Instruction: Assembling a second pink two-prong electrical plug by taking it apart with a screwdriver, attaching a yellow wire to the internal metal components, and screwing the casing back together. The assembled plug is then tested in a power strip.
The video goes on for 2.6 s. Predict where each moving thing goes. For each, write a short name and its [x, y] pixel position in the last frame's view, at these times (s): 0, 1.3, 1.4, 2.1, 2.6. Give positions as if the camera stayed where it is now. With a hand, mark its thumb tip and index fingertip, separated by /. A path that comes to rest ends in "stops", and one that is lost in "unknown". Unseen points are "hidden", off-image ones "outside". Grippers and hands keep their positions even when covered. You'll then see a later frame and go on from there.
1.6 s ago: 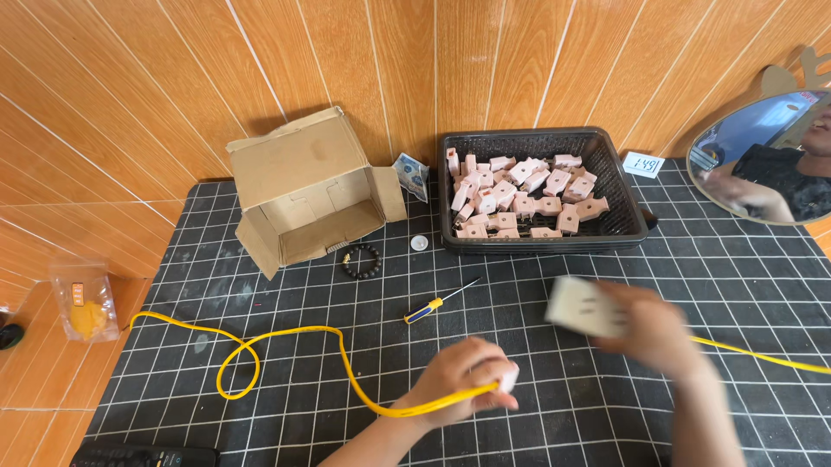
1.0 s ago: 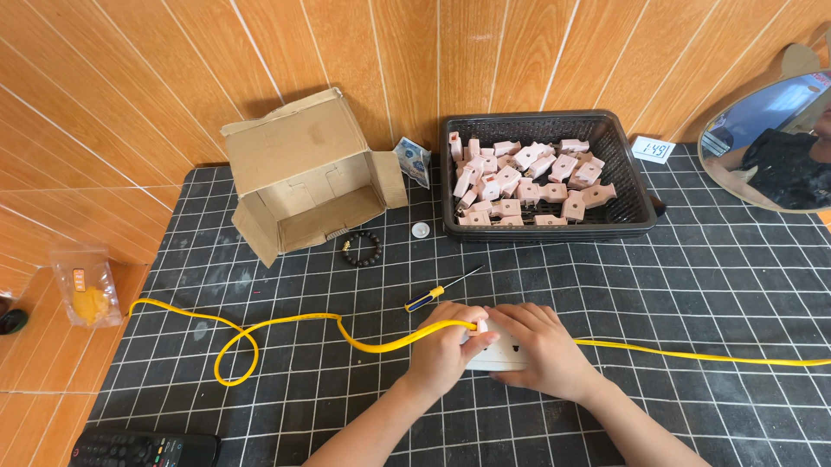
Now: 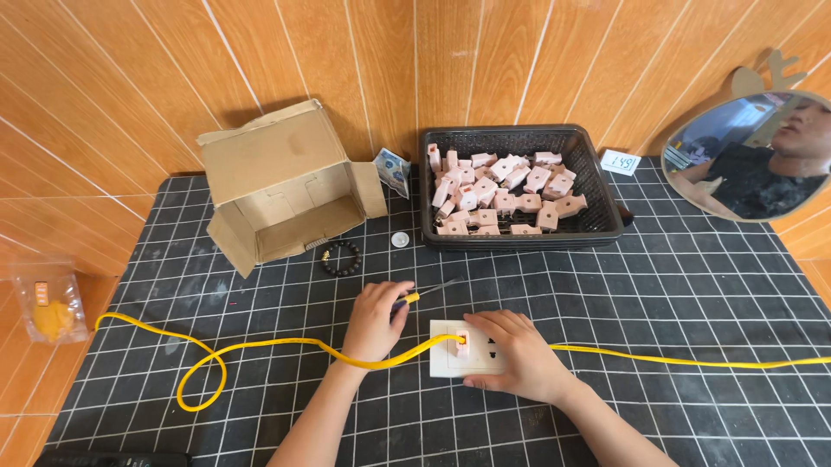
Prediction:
yellow and blue screwdriver: [418, 296] [442, 296] [433, 292] [415, 303] [416, 291]
left hand: [406, 308]/[412, 286] [435, 312]/[438, 292] [431, 301]/[432, 287] [413, 300]/[412, 299] [406, 296]/[412, 287]

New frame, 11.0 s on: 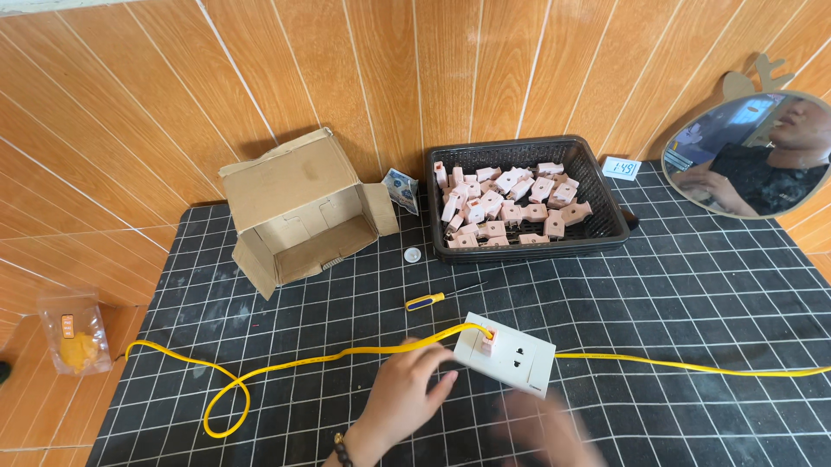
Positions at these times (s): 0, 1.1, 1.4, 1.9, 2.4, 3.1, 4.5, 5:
left hand: [456, 377]/[453, 358] [479, 380]/[469, 311] [479, 379]/[469, 312] [476, 377]/[473, 318] [476, 377]/[473, 319] [473, 378]/[467, 314] [479, 369]/[473, 313] [479, 370]/[474, 313]
right hand: [514, 444]/[522, 381] [508, 380]/[503, 302] [508, 378]/[497, 314] [546, 260]/[533, 256] [549, 272]/[541, 261] [750, 197]/[795, 222] unknown

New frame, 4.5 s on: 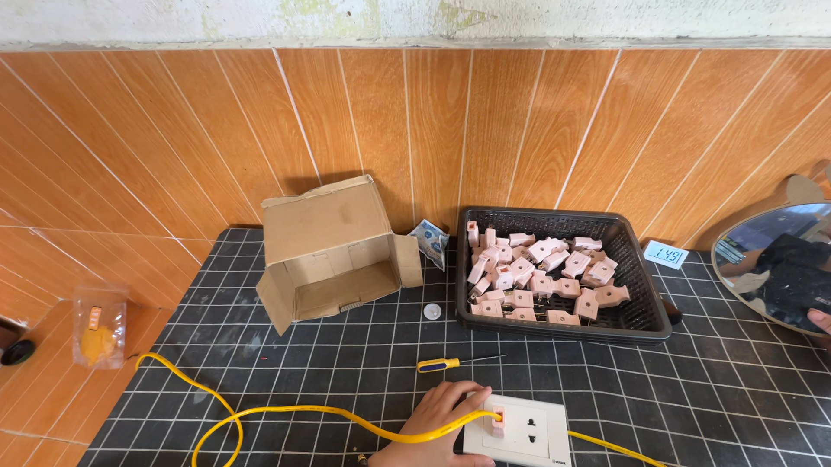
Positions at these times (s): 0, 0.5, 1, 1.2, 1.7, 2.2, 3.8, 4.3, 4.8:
round mirror with antlers: hidden hidden [804, 266] [807, 268] [818, 271] [820, 271] outside stops

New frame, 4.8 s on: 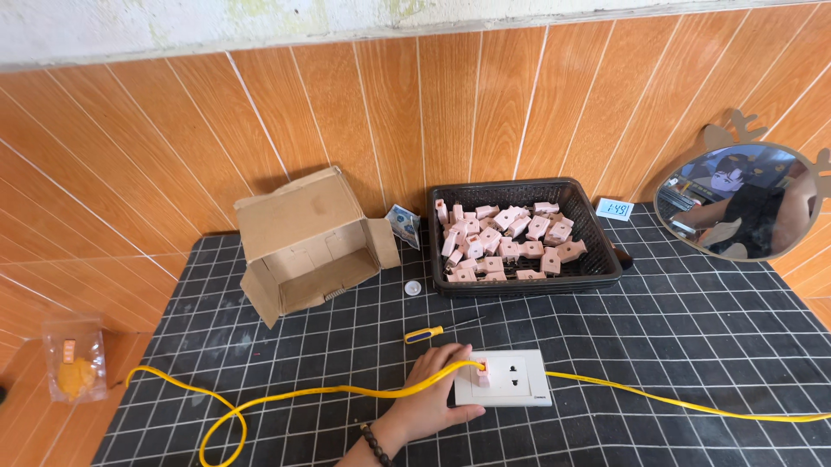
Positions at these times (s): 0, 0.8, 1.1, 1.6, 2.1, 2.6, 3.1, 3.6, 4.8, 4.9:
pink plug with yellow cord: [483, 374] [483, 374] [483, 374] [483, 374] [501, 357] [519, 367] [516, 374] stops
left hand: [480, 412]/[470, 348] [478, 412]/[473, 352] [480, 412]/[463, 341] [483, 402]/[467, 341] [507, 366]/[506, 357] [527, 379]/[520, 364] [488, 411]/[482, 345] [482, 412]/[471, 348] stops
right hand: outside [502, 418]/[508, 332] [501, 420]/[504, 338] [501, 419]/[496, 353] [506, 414]/[505, 337] [506, 415]/[504, 336] [508, 419]/[505, 337] [509, 420]/[503, 338] [507, 418]/[497, 354] [507, 417]/[497, 351]

